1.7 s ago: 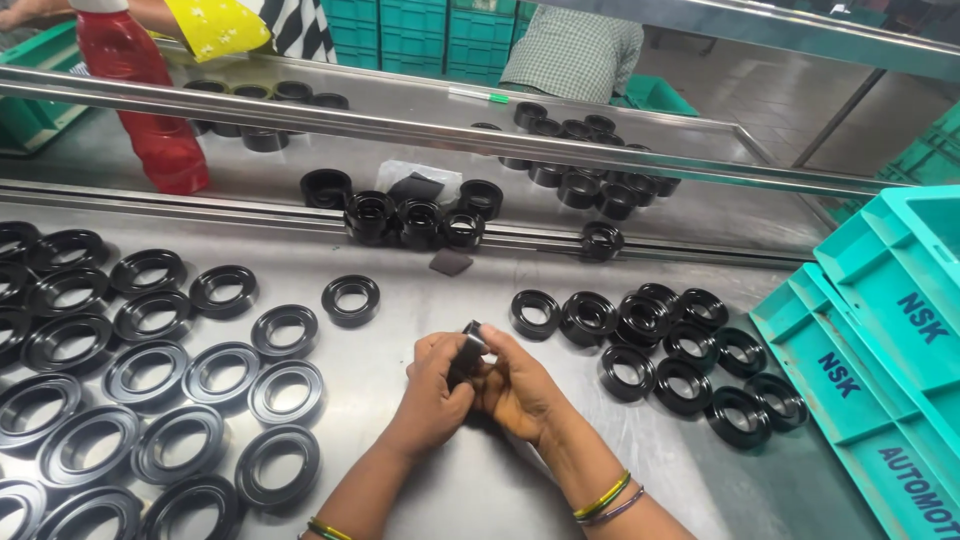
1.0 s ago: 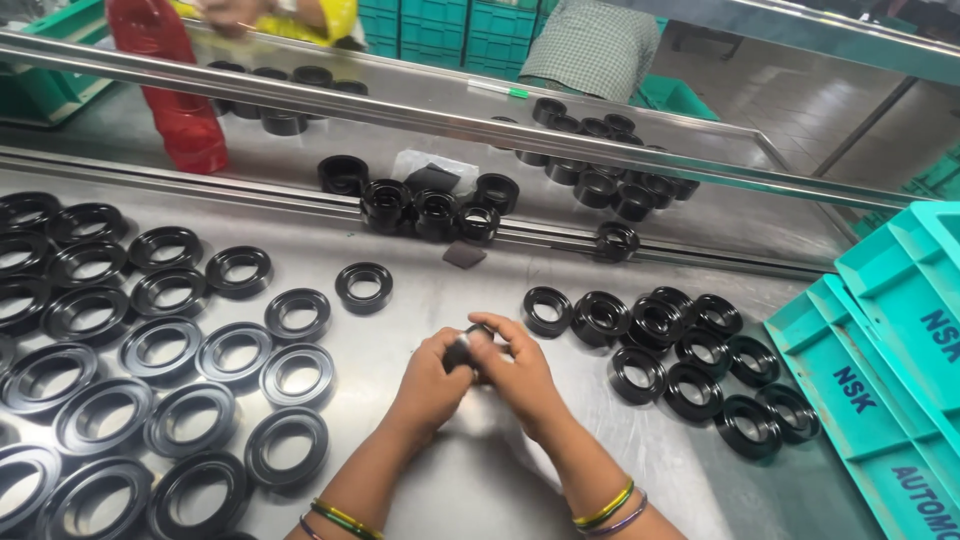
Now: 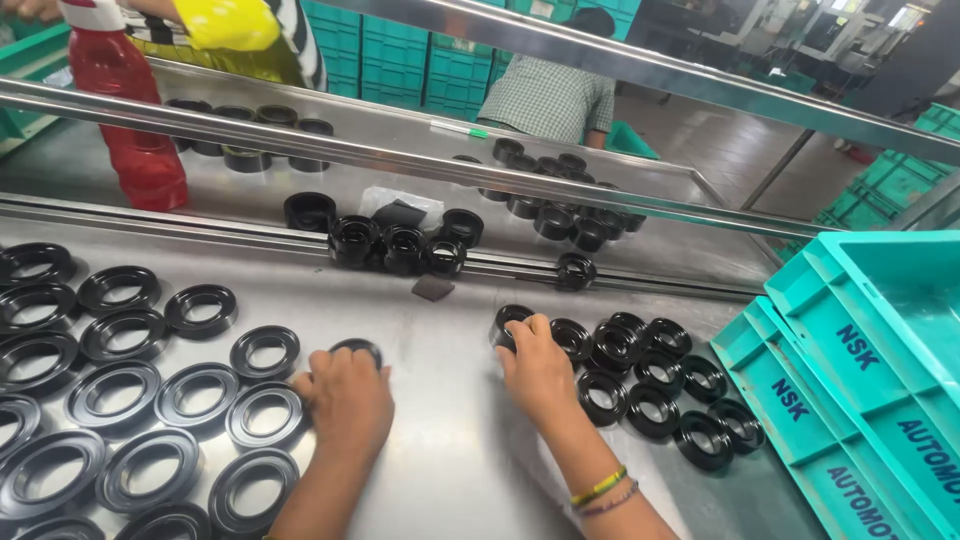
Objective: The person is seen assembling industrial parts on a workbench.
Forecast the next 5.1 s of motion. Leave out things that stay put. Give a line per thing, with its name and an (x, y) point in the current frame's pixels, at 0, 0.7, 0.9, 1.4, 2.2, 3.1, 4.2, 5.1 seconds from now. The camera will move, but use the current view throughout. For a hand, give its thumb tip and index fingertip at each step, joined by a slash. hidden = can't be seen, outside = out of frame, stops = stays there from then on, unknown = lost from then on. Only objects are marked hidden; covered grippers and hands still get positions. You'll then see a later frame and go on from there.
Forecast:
black bearing ring: (355, 357) (453, 372) (459, 377) (447, 392) (472, 384) (454, 381) (472, 397) (552, 379)
black bearing ring: (266, 353) (266, 353) (266, 353) (266, 353) (266, 353) (266, 353) (295, 343) (439, 384)
left hand: (389, 371)/(370, 366) (446, 408)/(456, 377) (440, 410)/(451, 362) (437, 376)/(458, 393) (471, 428)/(493, 400) (459, 401)/(469, 383) (383, 352)/(351, 340) (433, 411)/(441, 374)
right hand: (499, 351)/(510, 328) (441, 393)/(440, 345) (479, 343)/(441, 373) (458, 364)/(433, 382) (370, 481)/(365, 407) (475, 346)/(441, 369) (463, 421)/(466, 419) (465, 364)/(436, 381)

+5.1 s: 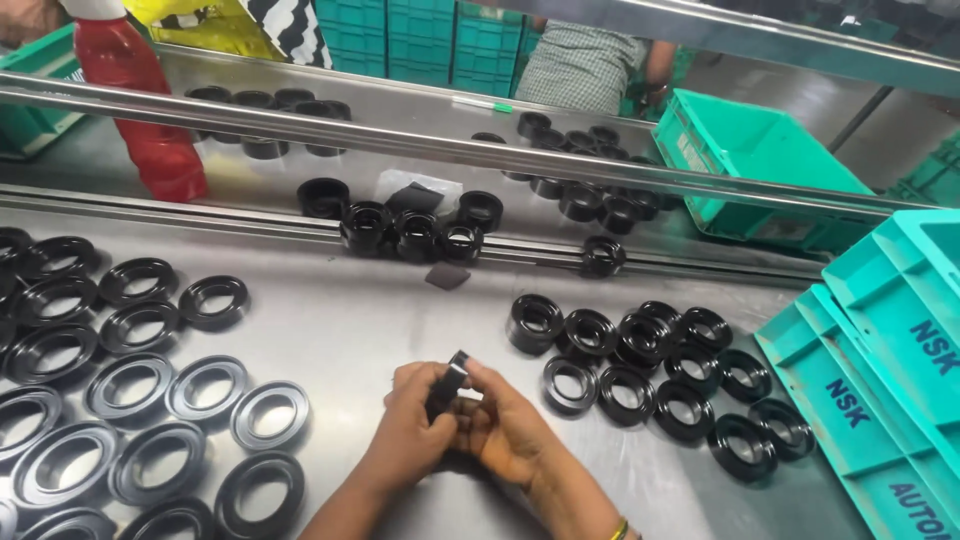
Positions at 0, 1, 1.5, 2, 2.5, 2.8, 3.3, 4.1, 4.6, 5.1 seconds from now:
black bearing ring: (449, 386) (441, 387) (452, 383) (436, 410) (702, 375) (718, 358) (708, 366) stops
black bearing ring: (270, 415) (270, 415) (270, 415) (270, 415) (351, 401) (399, 387) (442, 395) (456, 395) (455, 393) (421, 430)
left hand: (443, 413)/(452, 374) (438, 424)/(452, 374) (442, 424)/(458, 374) (411, 370)/(422, 392) (430, 396)/(393, 345) (427, 408)/(407, 393) (441, 421)/(444, 375) (454, 425)/(462, 388) (453, 429)/(453, 377) (374, 374)/(397, 415)
right hand: (477, 364)/(447, 381) (459, 372)/(441, 351) (475, 358)/(444, 371) (448, 386)/(433, 395) (684, 387)/(696, 378) (702, 355)/(709, 335) (466, 375)/(437, 371) (450, 397)/(447, 357) (460, 383)/(445, 361) (448, 425)/(438, 442)

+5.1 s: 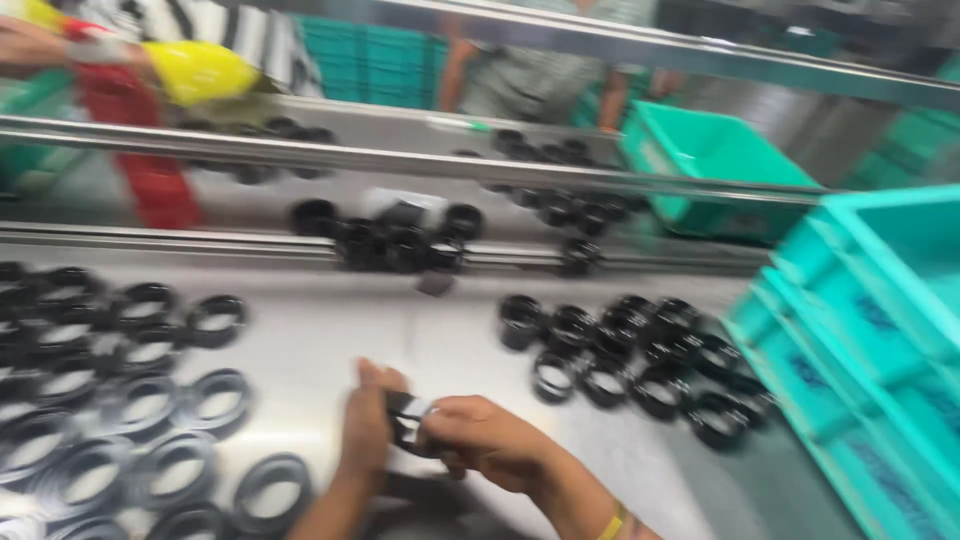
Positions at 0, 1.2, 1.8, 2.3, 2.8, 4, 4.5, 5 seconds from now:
black bearing ring: (411, 423) (607, 362) stops
black bearing ring: (214, 402) (437, 384) (441, 386) (445, 378) (437, 384) (534, 351) (554, 355) (554, 355)
black bearing ring: (271, 492) (271, 492) (271, 492) (271, 492) (271, 492) (334, 384) (386, 360) (453, 388)
left hand: (361, 380)/(386, 418) (429, 411)/(424, 370) (425, 427)/(438, 373) (433, 415)/(440, 373) (438, 413)/(445, 391) (368, 401)/(338, 373) (393, 363)/(395, 361) (431, 433)/(451, 383)
right hand: (436, 419)/(427, 437) (410, 406)/(430, 356) (452, 362)/(434, 369) (437, 373)/(428, 349) (438, 372)/(427, 356) (524, 383)/(543, 365) (451, 382)/(458, 364) (472, 351)/(432, 369)

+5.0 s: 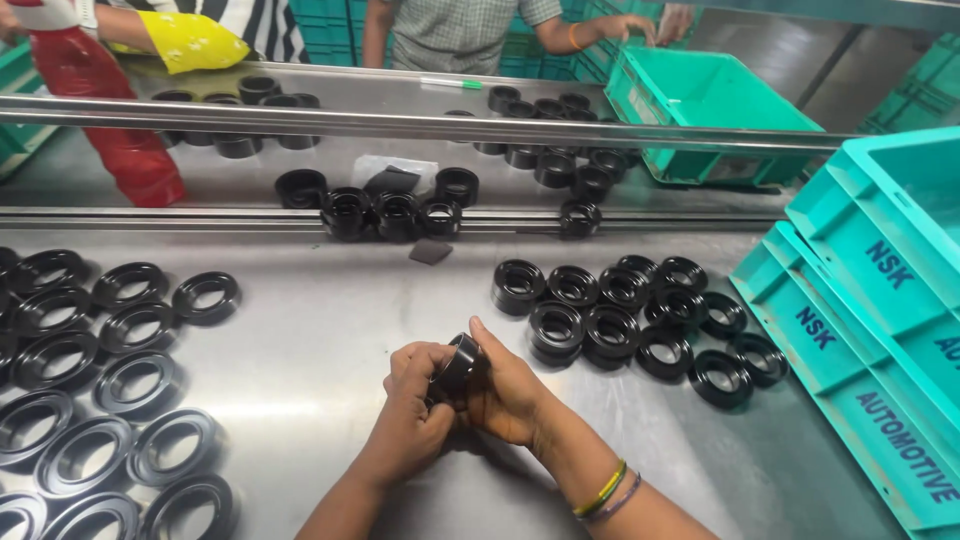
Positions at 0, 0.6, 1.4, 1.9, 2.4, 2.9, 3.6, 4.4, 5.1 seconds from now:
black bearing ring: (458, 366) (449, 372) (446, 368) (453, 400) (680, 341) (676, 338) stops
black bearing ring: (175, 445) (175, 445) (175, 445) (250, 409) (305, 381) (348, 360) (434, 365) (436, 372) (438, 360)
left hand: (439, 412)/(457, 361) (443, 404)/(455, 357) (445, 395)/(456, 371) (355, 355)/(318, 344) (391, 372)/(345, 336) (378, 370)/(355, 380) (423, 407)/(429, 349) (433, 403)/(448, 358) (441, 396)/(442, 352)
right hand: (476, 328)/(437, 348) (448, 359)/(448, 328) (433, 379)/(435, 337) (463, 436)/(461, 423) (673, 368)/(682, 349) (664, 357)/(670, 338) (445, 328)/(421, 345) (447, 343)/(426, 345) (444, 351)/(431, 338)

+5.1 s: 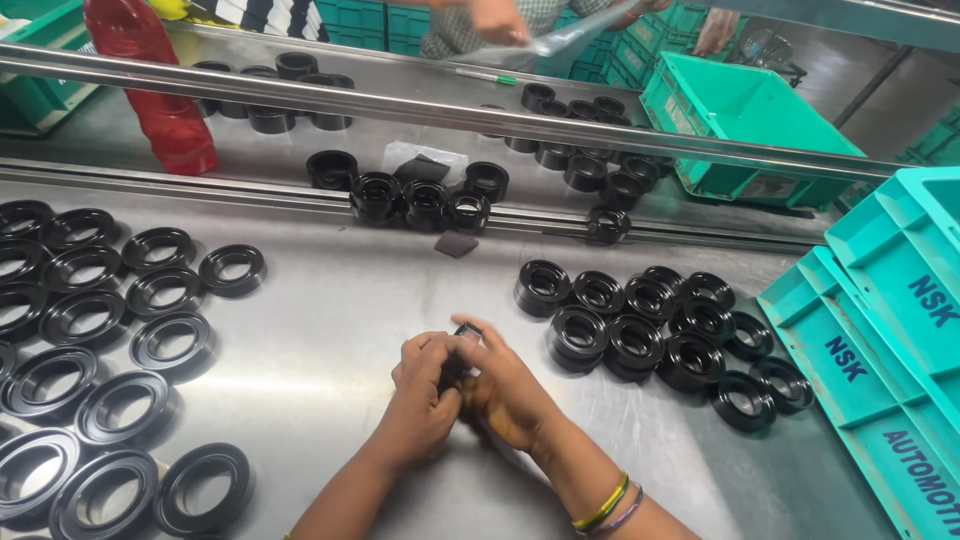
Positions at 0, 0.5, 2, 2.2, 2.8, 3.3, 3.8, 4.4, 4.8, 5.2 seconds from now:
black bearing ring: (462, 353) (442, 344) (815, 346) (778, 327) (772, 328) stops
black bearing ring: hidden hidden hidden hidden (417, 333) (454, 353) (456, 357) (467, 354) stops
left hand: (460, 388)/(464, 345) (455, 373)/(459, 349) (354, 351)/(332, 330) (386, 351)/(361, 318) (411, 332)/(414, 334) (443, 389)/(453, 342) (456, 389)/(460, 344) (449, 394)/(469, 344) (452, 370)/(471, 344) (450, 367)/(467, 369)
right hand: (469, 344)/(454, 330) (481, 333)/(460, 345) (776, 364)/(795, 348) (766, 345)/(780, 329) (548, 279)/(540, 283) (484, 325)/(436, 356) (462, 355)/(451, 334) (488, 322)/(454, 349) (486, 322)/(453, 348) (486, 324)/(451, 326)

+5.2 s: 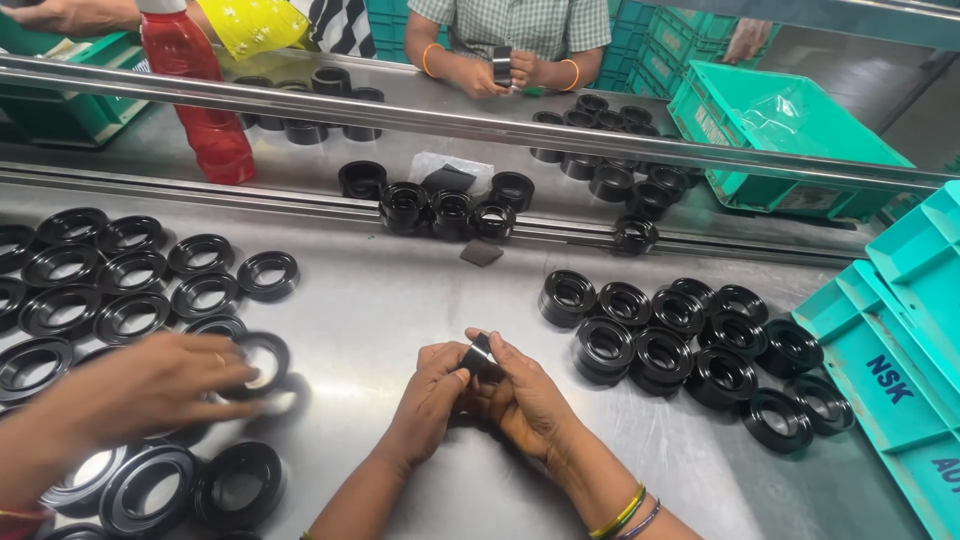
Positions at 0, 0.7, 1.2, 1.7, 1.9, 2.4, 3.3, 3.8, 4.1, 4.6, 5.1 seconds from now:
left hand: (462, 377)/(480, 380) (454, 377)/(469, 385) (450, 380)/(465, 387) (449, 380)/(468, 386) (451, 377)/(466, 387) (441, 361)/(467, 384) (450, 381)/(466, 389) (446, 359)/(476, 375) (448, 353)/(478, 366) (457, 355)/(484, 361) (462, 359)/(485, 358)
right hand: (499, 334)/(465, 336) (494, 334)/(460, 346) (488, 341)/(462, 338) (494, 334)/(460, 347) (492, 336)/(462, 344) (491, 337)/(461, 344) (492, 340)/(465, 341) (458, 380)/(469, 323) (454, 396)/(471, 317) (468, 394)/(465, 323) (456, 389)/(474, 318)

